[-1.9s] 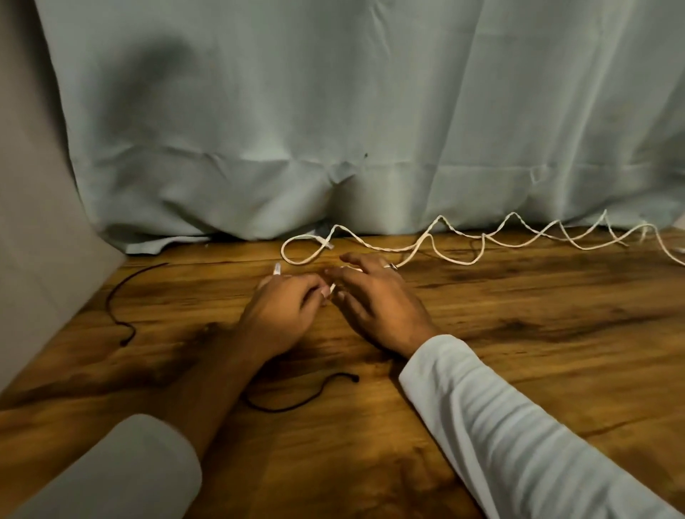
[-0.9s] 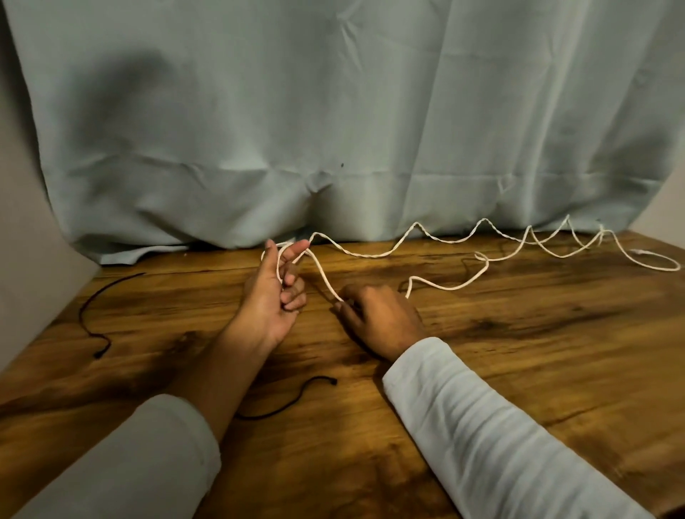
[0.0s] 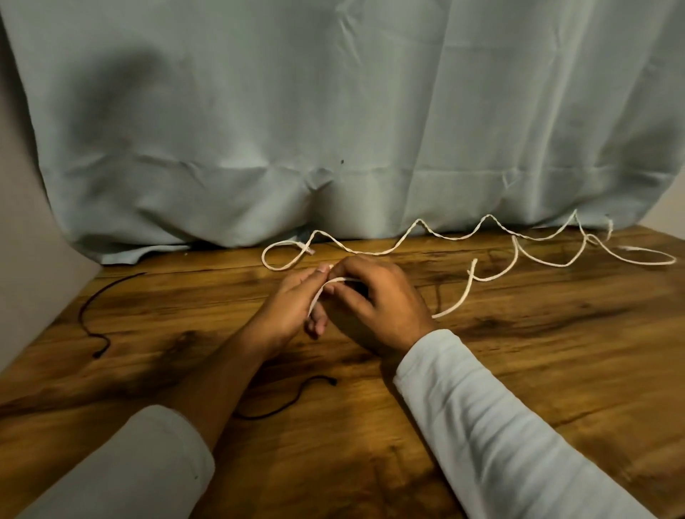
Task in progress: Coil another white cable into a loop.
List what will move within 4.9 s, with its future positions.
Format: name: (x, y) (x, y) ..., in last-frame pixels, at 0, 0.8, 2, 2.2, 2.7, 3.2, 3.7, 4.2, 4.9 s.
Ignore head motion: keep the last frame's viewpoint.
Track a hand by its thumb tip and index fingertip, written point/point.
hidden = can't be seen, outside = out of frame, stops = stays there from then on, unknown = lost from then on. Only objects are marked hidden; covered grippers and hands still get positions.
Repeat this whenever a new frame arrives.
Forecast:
white ethernet cable: (444, 312) (412, 283) (338, 282) (334, 284) (292, 282) (335, 295) (346, 280) (300, 282) (319, 299)
left hand: (325, 263)/(342, 284) (294, 243)/(304, 254) (326, 259)/(323, 278) (317, 248)/(313, 260) (281, 238)/(294, 249) (334, 277)/(340, 304) (344, 269)/(346, 290) (298, 240)/(303, 247) (322, 272)/(333, 287)
right hand: (334, 281)/(331, 278) (329, 305)/(337, 302) (353, 261)/(363, 230) (340, 279)/(359, 225) (326, 312)/(322, 307) (350, 273)/(352, 286) (358, 275)/(358, 243) (318, 315)/(331, 297) (340, 291)/(330, 282)

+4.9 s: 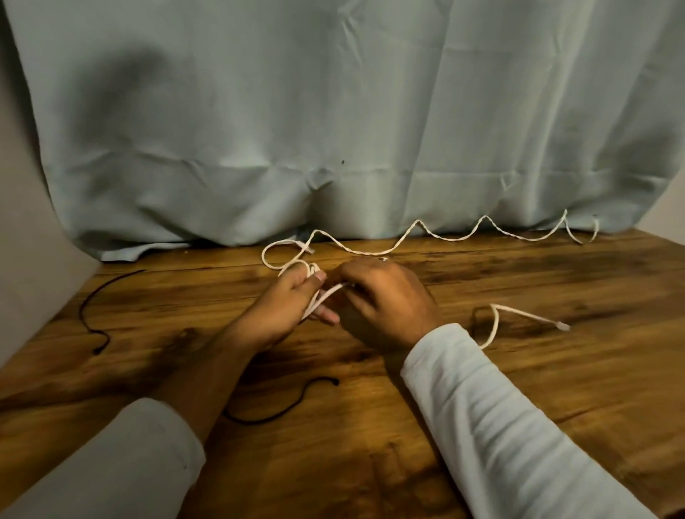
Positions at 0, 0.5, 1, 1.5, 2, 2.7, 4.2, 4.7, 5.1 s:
white ethernet cable: (319, 297) (349, 283) (291, 279) (315, 295) (341, 282) (287, 271) (316, 286) (331, 306) (331, 304)
left hand: (322, 271)/(333, 286) (349, 272)/(355, 294) (282, 238)/(294, 246) (315, 265)/(327, 277) (340, 267)/(358, 288) (275, 233)/(287, 238) (316, 251)/(316, 272) (339, 265)/(339, 289) (333, 271)/(336, 291)
right hand: (339, 289)/(329, 281) (349, 277)/(353, 272) (334, 308)/(335, 303) (315, 296)/(312, 291) (358, 263)/(353, 268) (321, 317)/(317, 308) (337, 262)/(322, 247) (341, 282)/(348, 293) (340, 282)/(348, 294)

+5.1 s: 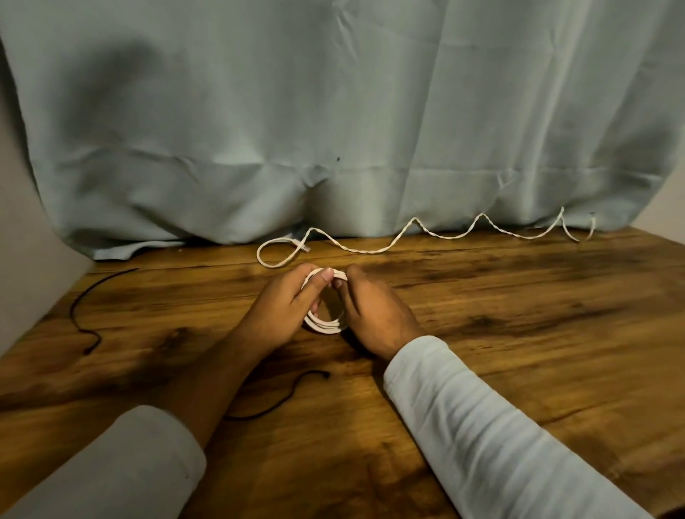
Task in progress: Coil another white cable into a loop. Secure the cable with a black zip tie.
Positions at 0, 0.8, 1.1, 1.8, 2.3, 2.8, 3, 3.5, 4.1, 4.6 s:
white ethernet cable: (325, 303) (331, 287) (331, 289) (330, 293) (328, 294) (326, 297) (326, 297) (276, 272) (277, 274) (284, 268)
black zip tie: (278, 402) (278, 402) (278, 402) (278, 402) (278, 402) (278, 402) (278, 402) (278, 402) (241, 381) (288, 349)
left hand: (328, 270)/(330, 289) (326, 270)/(322, 267) (324, 279)/(319, 278) (324, 280)/(324, 292) (325, 280)/(327, 295) (326, 272)/(333, 291) (325, 269)/(330, 291) (258, 252)/(265, 269) (262, 252)/(268, 270) (270, 251)/(281, 267)
right hand: (335, 281)/(343, 293) (338, 275)/(347, 276) (340, 293)/(343, 276) (332, 292)/(345, 282) (337, 288)/(347, 283) (336, 280)/(345, 288) (336, 280)/(343, 288) (261, 350)/(274, 343) (271, 377)/(273, 369) (303, 317)/(315, 317)

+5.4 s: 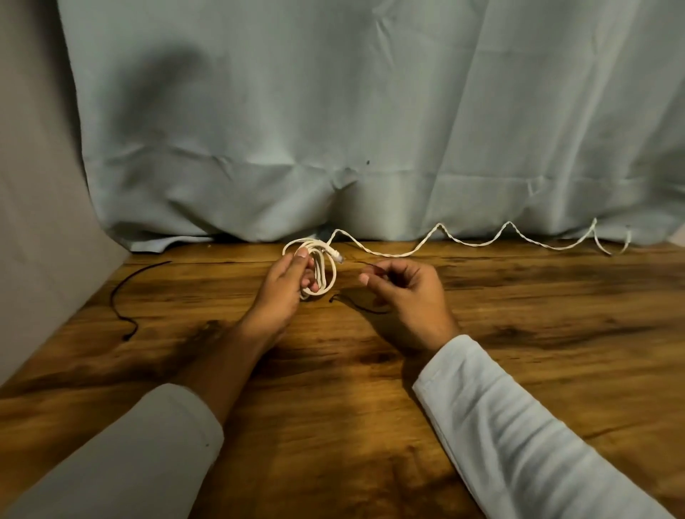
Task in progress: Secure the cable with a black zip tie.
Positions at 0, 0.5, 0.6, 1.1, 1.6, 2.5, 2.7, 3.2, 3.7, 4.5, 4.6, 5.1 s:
white ethernet cable: (320, 268) (324, 271) (328, 273) (335, 275) (336, 272) (372, 261) (373, 262) (358, 269) (352, 271) (324, 276) stops
black zip tie: (375, 311) (379, 315) (380, 313) (383, 316) (369, 322) (376, 292) (377, 291) (361, 281) (360, 272) (352, 264) (350, 259) (360, 249)
left hand: (303, 249)/(316, 266) (308, 251)/(320, 270) (314, 252)/(326, 271) (321, 255)/(334, 274) (320, 253)/(334, 270) (359, 250)/(358, 254) (361, 251)/(362, 254) (344, 249)/(354, 247) (341, 248)/(351, 245) (305, 245)/(321, 252) (302, 243)/(316, 249) (304, 242)/(312, 244)
right hand: (364, 277)/(362, 273) (384, 256)/(369, 278) (378, 257)/(373, 272) (379, 260)/(369, 261) (368, 283)/(361, 277) (362, 268)/(373, 264) (363, 268)/(371, 265) (358, 280)/(357, 282) (362, 278)/(360, 277) (377, 268)/(364, 261) (380, 265)/(365, 252) (400, 238)/(389, 229)

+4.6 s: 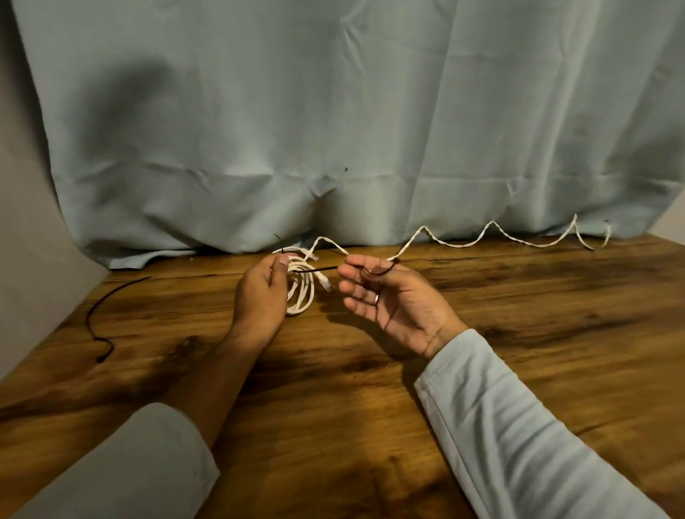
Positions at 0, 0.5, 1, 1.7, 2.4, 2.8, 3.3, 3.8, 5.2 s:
white ethernet cable: (303, 285) (304, 284) (306, 285) (323, 287) (330, 288) (333, 288) (334, 290) stops
black zip tie: (324, 269) (333, 258) (343, 262) (349, 295) (349, 313) (347, 310) (349, 311) stops
left hand: (281, 253)/(296, 258) (283, 252)/(292, 253) (292, 255)/(299, 256) (317, 268)/(317, 258) (331, 275)/(332, 265) (336, 277)/(337, 264) (336, 278)/(338, 269) (338, 277)/(340, 267) (330, 275)/(334, 269)
right hand: (359, 272)/(342, 260) (375, 245)/(365, 236) (396, 234)/(386, 230) (381, 252)/(381, 238) (363, 272)/(367, 254) (358, 271)/(358, 259) (356, 278)/(353, 267) (362, 271)/(360, 258) (358, 280)/(356, 269)

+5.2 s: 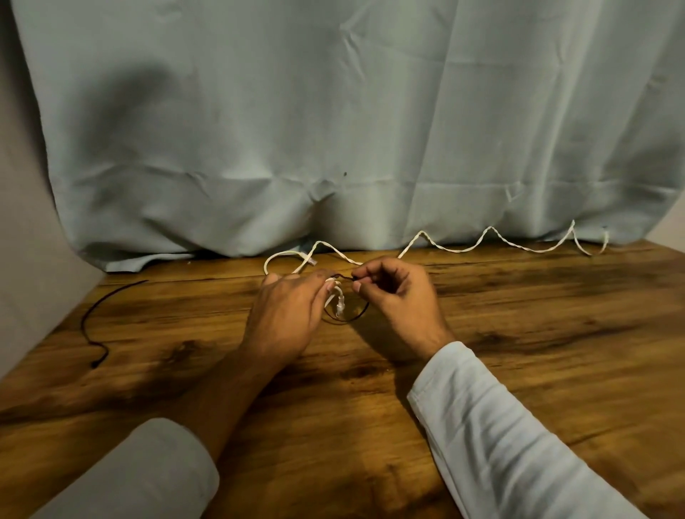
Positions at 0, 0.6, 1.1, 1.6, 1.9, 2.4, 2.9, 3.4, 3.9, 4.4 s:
white ethernet cable: (335, 299) (343, 309) (347, 316) (352, 314) (350, 314) (347, 314) (355, 319) (348, 318) (360, 325) (366, 330)
black zip tie: (349, 320) (350, 331) (355, 309) (352, 288) (368, 273) (354, 278) (385, 275) (370, 267) (375, 273) (381, 268)
left hand: (328, 280)/(333, 274) (341, 288)/(347, 284) (350, 289)/(361, 281) (348, 288)/(363, 270) (347, 287)/(358, 278) (344, 287)/(354, 276) (352, 288)/(366, 285) (338, 281)/(354, 283) (347, 287)/(364, 289) (360, 302)/(367, 283)
right hand: (357, 285)/(354, 275) (352, 286)/(353, 275) (364, 272)/(370, 271) (373, 268)/(378, 269) (406, 249)/(410, 249) (363, 279)/(355, 277) (405, 253)/(403, 253) (361, 275)/(358, 278) (370, 277)/(369, 280) (372, 279)/(371, 283)

